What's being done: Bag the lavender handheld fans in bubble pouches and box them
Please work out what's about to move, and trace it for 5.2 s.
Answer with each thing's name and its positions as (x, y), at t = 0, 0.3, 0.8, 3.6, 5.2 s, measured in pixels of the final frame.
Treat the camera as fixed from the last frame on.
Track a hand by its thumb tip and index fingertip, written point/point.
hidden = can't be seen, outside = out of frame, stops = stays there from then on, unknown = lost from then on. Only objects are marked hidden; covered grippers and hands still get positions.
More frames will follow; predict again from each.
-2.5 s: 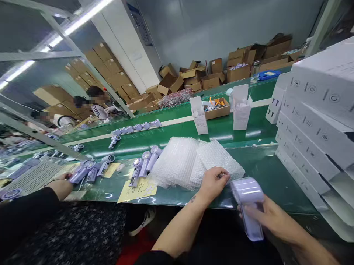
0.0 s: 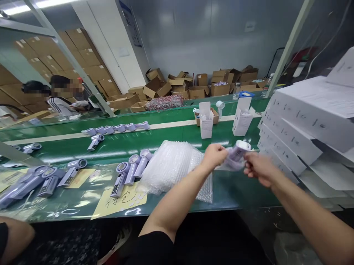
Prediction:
lavender handheld fan: (238, 153) (230, 145) (196, 145) hidden hidden
lavender handheld fan: (119, 179) (119, 179) (119, 179) hidden (242, 204)
bubble wrap pouch: (232, 159) (231, 150) (193, 144) hidden hidden
bubble wrap pouch: (202, 180) (202, 180) (202, 180) (211, 179) (225, 167)
white product box: hidden (315, 113) (316, 108) (202, 122) (202, 122)
left hand: (226, 154)/(227, 156) (223, 154)/(223, 131) (180, 132)/(183, 133) (210, 196)/(212, 197) (242, 197)/(246, 197)
right hand: (242, 157)/(248, 160) (238, 130)/(241, 135) (343, 129)/(338, 124) unknown

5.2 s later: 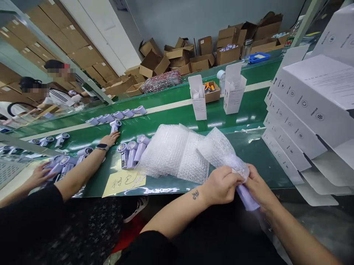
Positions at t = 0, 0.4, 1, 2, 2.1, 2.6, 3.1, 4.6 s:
lavender handheld fan: (242, 183) (235, 147) (198, 138) (209, 118) hidden hidden hidden hidden
lavender handheld fan: (141, 149) (141, 149) (141, 149) (141, 149) (141, 149) (142, 147) (138, 141) (245, 199)
bubble wrap pouch: (220, 151) (226, 147) (197, 138) (209, 116) hidden hidden hidden hidden
bubble wrap pouch: (195, 158) (195, 158) (195, 158) (195, 158) (195, 158) (195, 158) (195, 158) (223, 152)
white product box: (310, 99) (310, 99) (310, 99) (211, 154) (213, 142) (184, 99) (180, 104) (200, 96)
left hand: (237, 182)/(241, 182) (226, 135)/(225, 136) (202, 136)/(200, 129) (210, 130)/(204, 118) (220, 143)/(217, 139) (132, 148)/(133, 152) (133, 142)/(132, 151) (218, 183)/(227, 184)
right hand: (237, 174)/(240, 166) (236, 150)/(238, 149) (259, 128)/(277, 121) (213, 157)/(218, 142) (212, 157)/(217, 141) (186, 109)/(191, 87) (182, 107)/(186, 90) (240, 189)/(236, 178)

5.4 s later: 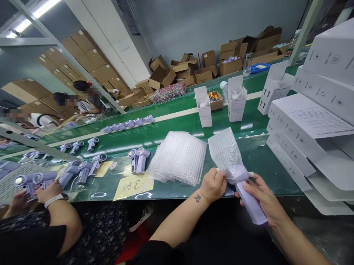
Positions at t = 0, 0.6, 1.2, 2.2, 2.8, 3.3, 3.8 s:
lavender handheld fan: (248, 194) (255, 194) (225, 135) (191, 130) (192, 113) (195, 120) hidden
bubble wrap pouch: (226, 153) (223, 163) (228, 134) (202, 133) (207, 120) (209, 127) hidden
white product box: (307, 125) (307, 125) (307, 125) (309, 129) (221, 149) (219, 146) (224, 142)
left hand: (222, 176)/(224, 178) (248, 193)/(247, 190) (217, 129)/(215, 130) (192, 120)/(194, 123) (183, 107)/(186, 110) (202, 109)/(202, 109) (217, 140)/(215, 131)
right hand: (244, 183)/(246, 174) (246, 176)/(248, 171) (231, 132)/(236, 132) (309, 148)/(328, 151) (220, 149)/(216, 139) (213, 148)/(216, 134) (216, 150)/(221, 130)

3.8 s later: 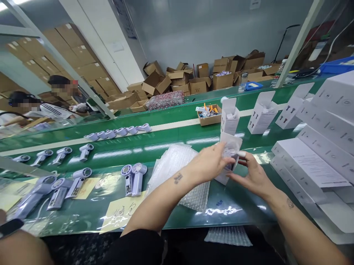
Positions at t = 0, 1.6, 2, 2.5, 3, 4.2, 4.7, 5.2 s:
lavender handheld fan: (138, 177) (136, 179) (143, 161) (220, 197) (248, 200) (255, 201) (263, 198) (264, 196)
bubble wrap pouch: (228, 236) outside (69, 241) (191, 162) (234, 162) (242, 160) (255, 155) (238, 174)
white product box: (228, 158) (220, 119) stops
left hand: (235, 165)/(229, 153) outside (107, 220)/(111, 211) (190, 175)/(195, 171) (227, 173)/(228, 171) (243, 176)/(244, 177) (238, 182)/(242, 180) (253, 183)/(253, 181)
right hand: (230, 173)/(236, 153) (120, 177)/(129, 171) (129, 172)/(133, 168) (214, 200)/(205, 179) (255, 203)/(237, 179) (258, 193)/(245, 181) (266, 187)/(262, 178) (255, 177)/(258, 182)

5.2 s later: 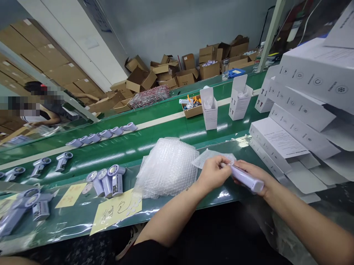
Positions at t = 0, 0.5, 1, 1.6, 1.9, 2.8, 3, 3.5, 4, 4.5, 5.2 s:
lavender handheld fan: (243, 177) (229, 153) (202, 165) (204, 135) (224, 127) hidden hidden hidden hidden hidden hidden
lavender handheld fan: (117, 179) (117, 179) (117, 179) (117, 179) (117, 179) (117, 179) (117, 179) (117, 177) (187, 157) (240, 194) (240, 189)
bubble wrap pouch: (215, 160) (227, 155) (200, 165) (203, 134) (224, 126) hidden hidden hidden hidden hidden hidden
bubble wrap pouch: hidden hidden hidden hidden hidden hidden hidden hidden hidden (197, 162) (214, 153)
white product box: (277, 144) (277, 144) (278, 141) (216, 150) (217, 149) (219, 143) (217, 138) (202, 123) (193, 114) stops
left hand: (228, 166)/(228, 164) (206, 160)/(199, 126) (187, 150)/(189, 152) (185, 123)/(187, 129) (220, 123)/(214, 122) (223, 149)/(221, 146) (203, 159)/(205, 154) (122, 184)/(114, 188) (183, 188)/(180, 172) (197, 179)/(198, 177) (215, 181)/(222, 179)
right hand: (231, 160)/(235, 165) (231, 139)/(232, 135) (283, 165)/(287, 165) (225, 160)/(221, 152) (224, 155)/(225, 150) (223, 155)/(229, 138) (217, 155)/(223, 139) unknown

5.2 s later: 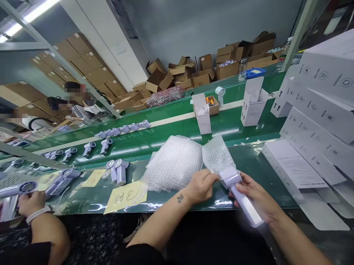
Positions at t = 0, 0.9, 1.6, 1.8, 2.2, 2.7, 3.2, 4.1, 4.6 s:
lavender handheld fan: (242, 197) (233, 176) (209, 153) (218, 176) (198, 169) (203, 139) (198, 138) hidden hidden
bubble wrap pouch: (218, 155) (223, 155) (209, 149) (219, 175) (199, 166) (203, 136) (196, 135) hidden hidden
white product box: (290, 168) (290, 168) (290, 168) (290, 168) (281, 162) (219, 160) (214, 154) (217, 152) (206, 113)
left hand: (216, 184)/(223, 182) (225, 170)/(224, 166) (191, 137)/(191, 124) (212, 164)/(211, 152) (186, 146)/(185, 146) (182, 122)/(184, 128) (181, 117)/(182, 122) (222, 166)/(220, 155) (140, 167)/(140, 172)
right hand: (235, 183)/(233, 171) (238, 162)/(242, 164) (217, 134)/(225, 142) (227, 153)/(231, 162) (293, 196)/(287, 193) (225, 165)/(222, 156) (221, 165)/(220, 148) (214, 170)/(218, 148) (197, 123)/(201, 106)

